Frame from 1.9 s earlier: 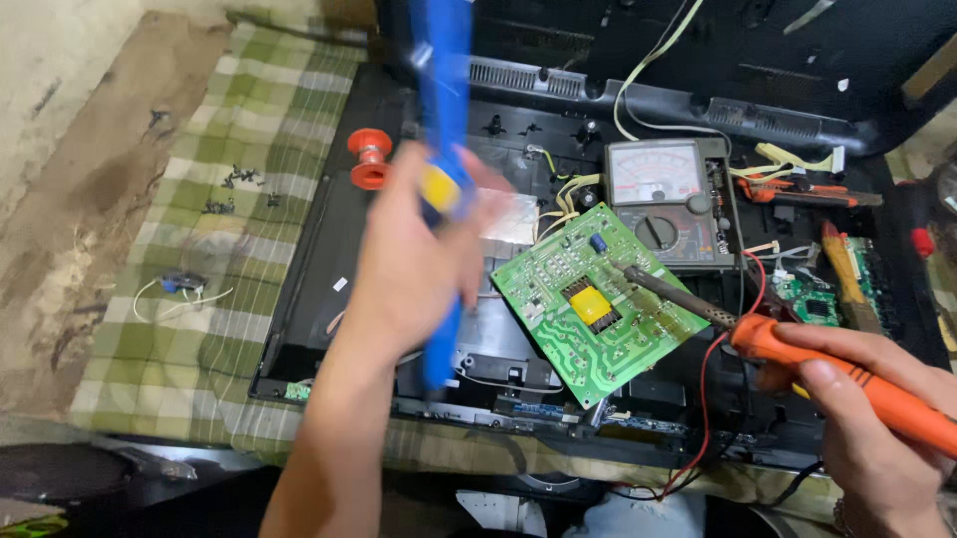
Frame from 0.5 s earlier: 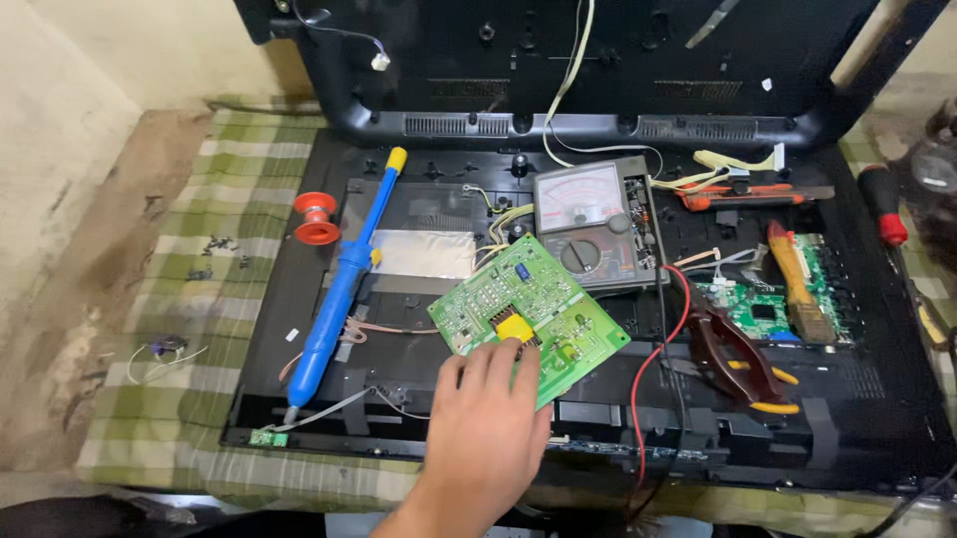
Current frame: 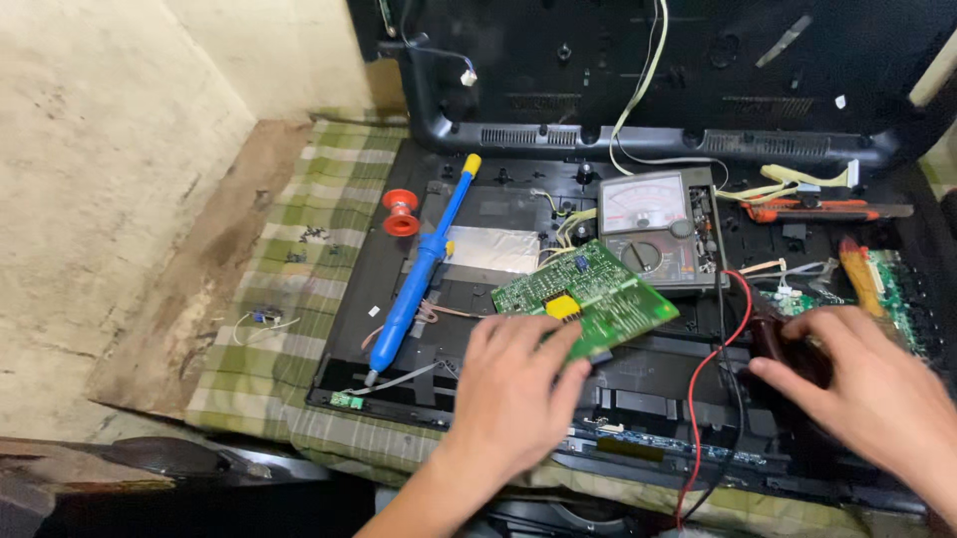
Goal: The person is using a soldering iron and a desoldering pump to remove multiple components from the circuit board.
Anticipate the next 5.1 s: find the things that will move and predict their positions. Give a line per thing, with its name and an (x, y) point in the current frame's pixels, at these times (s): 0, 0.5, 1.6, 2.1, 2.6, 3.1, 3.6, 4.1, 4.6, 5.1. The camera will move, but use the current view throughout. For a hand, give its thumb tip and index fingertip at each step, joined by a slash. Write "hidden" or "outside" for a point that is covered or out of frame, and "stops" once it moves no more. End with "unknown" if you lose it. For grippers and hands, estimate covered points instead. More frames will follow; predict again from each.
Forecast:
green and orange circuit board with yellow transformer: (583, 302) (485, 222) (485, 217) (487, 215) (492, 213) (500, 213) (520, 215) (518, 216) (511, 221) (527, 224)
dark red long-nose pliers: (783, 344) (798, 319) (566, 265) (558, 267) (563, 269) (589, 267) (595, 265) (582, 271) (585, 271) (596, 272)
left hand: (585, 360)/(581, 327) (439, 200)/(450, 222) (453, 219)/(441, 208) (452, 219)/(438, 210) (452, 211)/(438, 202) (452, 215)/(443, 192) (456, 226)/(448, 198) (456, 227)/(447, 200) (455, 227)/(439, 190) (505, 260)/(467, 166)
right hand: (757, 374)/(790, 350) (812, 338)/(800, 335) (564, 283)/(580, 291) (557, 284)/(574, 291) (560, 287)/(581, 297) (587, 278)/(598, 299) (596, 278)/(605, 303) (588, 285)/(591, 299) (590, 288)/(599, 304) (594, 277)/(594, 313)

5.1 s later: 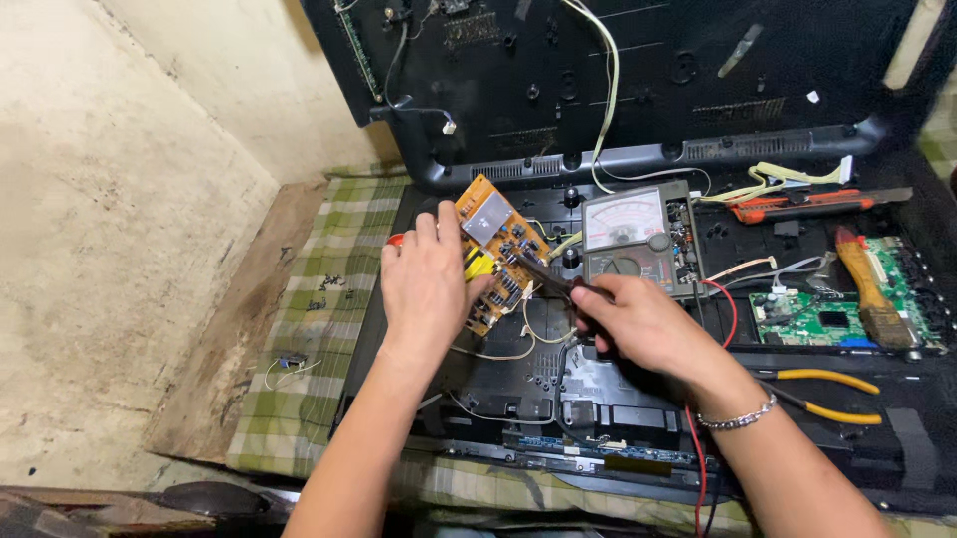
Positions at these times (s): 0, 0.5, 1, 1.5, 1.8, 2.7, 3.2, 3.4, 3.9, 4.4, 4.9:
green and orange circuit board with yellow transformer: (493, 254) (488, 252) (495, 249) (499, 248) (501, 245) (485, 252) (499, 244) (554, 301) (556, 348) (559, 355) (548, 340)
dark red long-nose pliers: (576, 290) (573, 296) (565, 296) (559, 298) (553, 301) (590, 333) (674, 293) (732, 283) (687, 295) (683, 344) (629, 382)
left hand: (490, 288)/(442, 207) (487, 284)/(438, 201) (491, 285)/(452, 198) (489, 284)/(455, 200) (490, 281)/(456, 199) (489, 281)/(433, 203) (464, 263)/(459, 235) (538, 330)/(537, 315) (529, 320)/(519, 297) (537, 278)/(515, 289) (531, 272)/(508, 271)
right hand: (571, 295)/(579, 329) (571, 305)/(577, 330) (569, 305)/(584, 323) (564, 307)/(585, 322) (555, 316)/(579, 327) (591, 349)/(621, 349) (679, 309)/(691, 311) (735, 309)/(749, 307) (682, 331)/(707, 302) (692, 353)/(685, 365) (650, 381)/(624, 419)

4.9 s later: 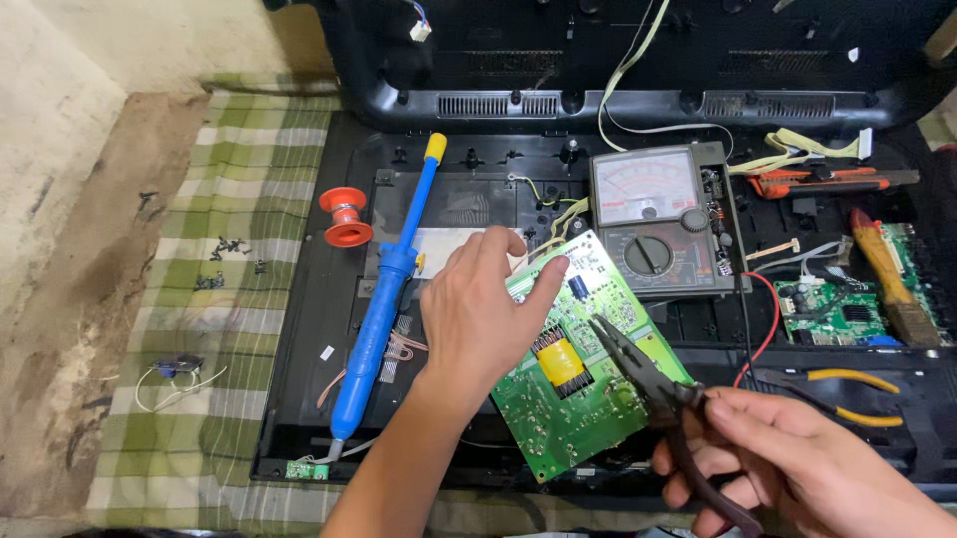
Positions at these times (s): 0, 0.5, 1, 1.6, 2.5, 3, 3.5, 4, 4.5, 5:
dark red long-nose pliers: (671, 400) (661, 396) (660, 396) (667, 412) (656, 396) (685, 387) (679, 375) (688, 366) (682, 377) (662, 387)
left hand: (558, 263)/(519, 258) (557, 271)/(516, 272) stops
right hand: (703, 403)/(664, 445) (687, 397)/(667, 440) (674, 401)/(668, 460) (691, 411)/(668, 465) (678, 388)/(663, 456) (708, 426)/(729, 417) (690, 417)/(723, 412) (702, 407)/(734, 399) (691, 414)/(723, 404) (687, 380)/(683, 429)

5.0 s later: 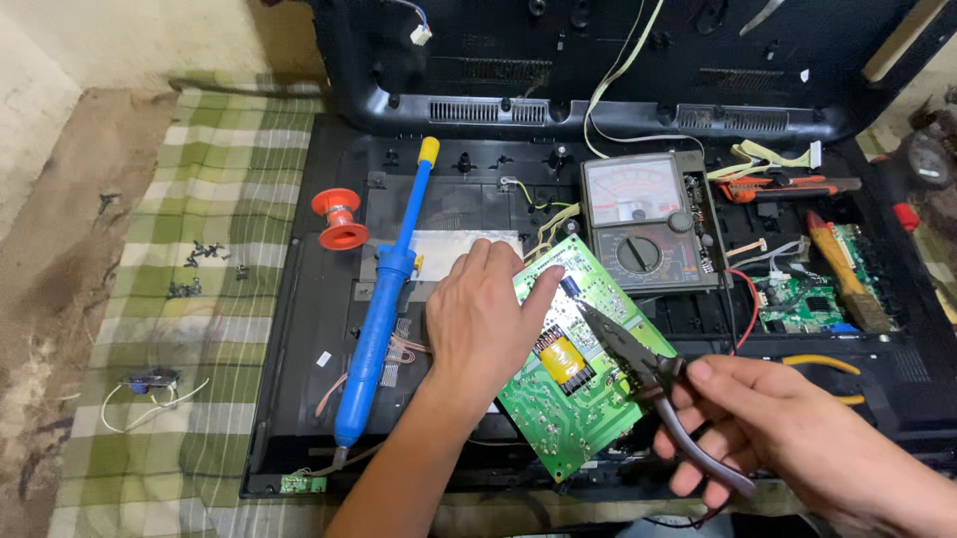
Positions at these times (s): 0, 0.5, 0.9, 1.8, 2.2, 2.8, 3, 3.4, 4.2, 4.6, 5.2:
green and orange circuit board with yellow transformer: (579, 357) (580, 353) (578, 356) (588, 351) (549, 260) (493, 253) (498, 255) (509, 248) (519, 249) (509, 240) (503, 244)
dark red long-nose pliers: (662, 377) (673, 372) (678, 360) (790, 403) (695, 367) (592, 314) (589, 313) (580, 311) (580, 370) (633, 309) (614, 298)
left hand: (555, 271)/(519, 275) (557, 269)/(518, 275) (557, 268)/(517, 274) (636, 453)/(593, 357) (542, 282)/(520, 247) (460, 201)/(457, 193) (471, 209)/(464, 195) (479, 244)/(458, 188) (479, 233)/(470, 211) (481, 222)/(472, 181) (475, 222)/(462, 173)
right hand: (686, 368)/(683, 415) (699, 363)/(673, 437) (691, 391)/(723, 394) (808, 431)/(781, 428) (694, 396)/(694, 397) (599, 338)/(598, 340) (593, 337)/(601, 344) (585, 339)/(597, 338) (591, 391)/(604, 380) (639, 338)/(647, 344) (620, 309)/(624, 322)

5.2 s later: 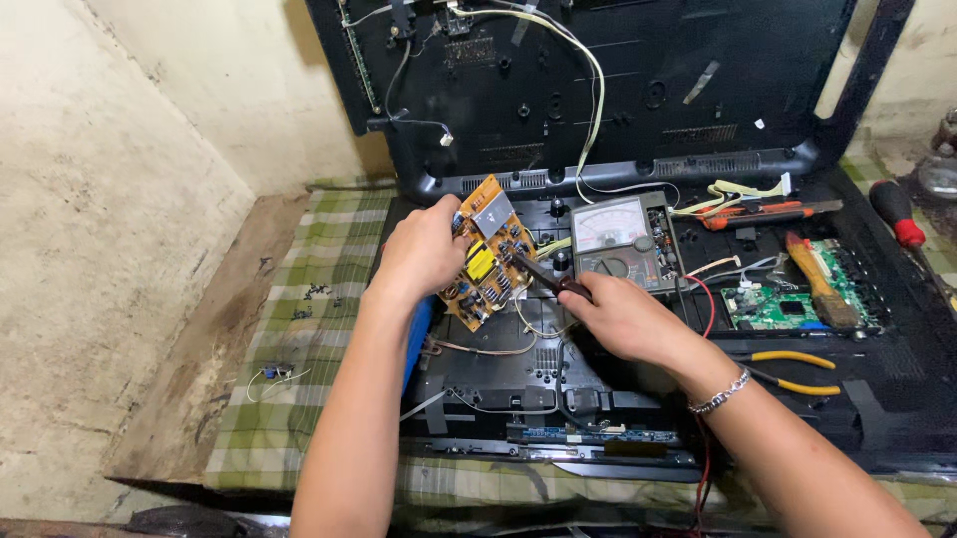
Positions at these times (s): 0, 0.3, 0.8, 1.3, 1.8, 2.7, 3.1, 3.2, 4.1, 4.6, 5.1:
green and orange circuit board with yellow transformer: (484, 254) (489, 255) (495, 257) (501, 251) (501, 257) (504, 248) (509, 249) (510, 247) (504, 253) (500, 251) (470, 267)
dark red long-nose pliers: (567, 288) (564, 283) (566, 281) (571, 281) (593, 302) (549, 292) (556, 304) (552, 307) (576, 281) (567, 311) (635, 370)
left hand: (461, 238)/(457, 212) (468, 239)/(464, 213) (473, 241)/(471, 216) (478, 247)/(475, 221) (476, 242)/(472, 220) (471, 249)/(473, 215) (477, 256)/(477, 222) (477, 256)/(477, 222) (473, 259)/(476, 222) (470, 244)/(466, 220) (440, 241)/(422, 222)
right hand: (566, 293)/(582, 310) (569, 288)/(579, 305) (573, 288)/(588, 299) (582, 299)/(595, 301) (604, 317)/(619, 327) (554, 307)/(573, 315) (560, 319)/(574, 329) (558, 322)/(571, 333) (581, 289)/(597, 300) (574, 328)/(590, 333) (645, 396)/(654, 385)

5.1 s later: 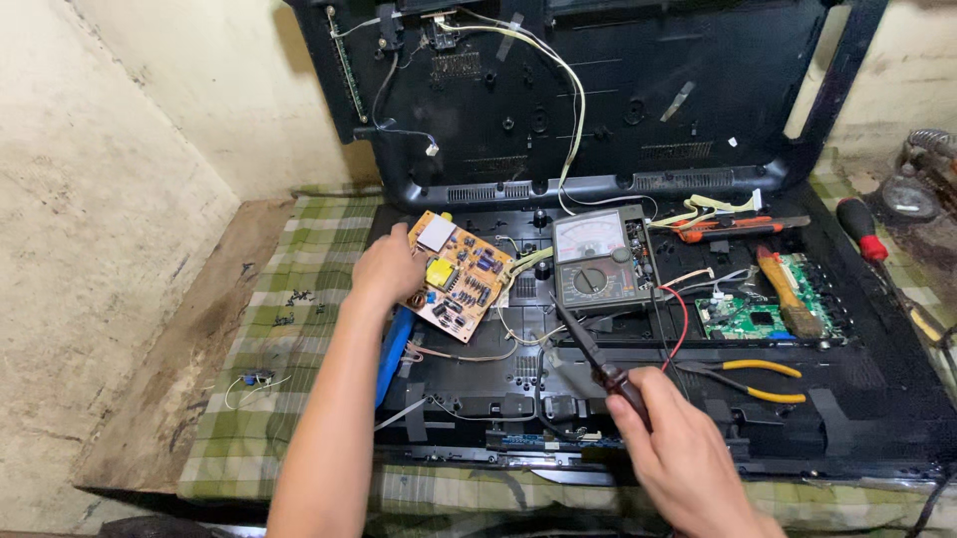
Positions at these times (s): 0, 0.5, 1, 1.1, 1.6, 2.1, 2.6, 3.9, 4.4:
green and orange circuit board with yellow transformer: (453, 276) (433, 278) stops
dark red long-nose pliers: (610, 378) (591, 387) (589, 399) (592, 407) (605, 364) stops
orange utility knife: (739, 227) (739, 227) (739, 227) (739, 227) (739, 227) (713, 223) (784, 224) (578, 248) (578, 249)
left hand: (423, 251)/(406, 231) (554, 316)/(551, 301) (540, 325)/(540, 319) (524, 324)/(521, 318) (534, 298)/(529, 282) (541, 270)/(543, 265) (477, 356)/(499, 397) (547, 252)/(546, 251) (552, 252)/(549, 250)
right hand: (619, 403)/(628, 393) (598, 410)/(601, 404) (593, 427)/(595, 400) (598, 423)/(602, 407) (617, 375)/(624, 352) (727, 207)/(738, 219) (801, 181)/(828, 174) (583, 264)/(576, 236) (590, 268)/(583, 239)

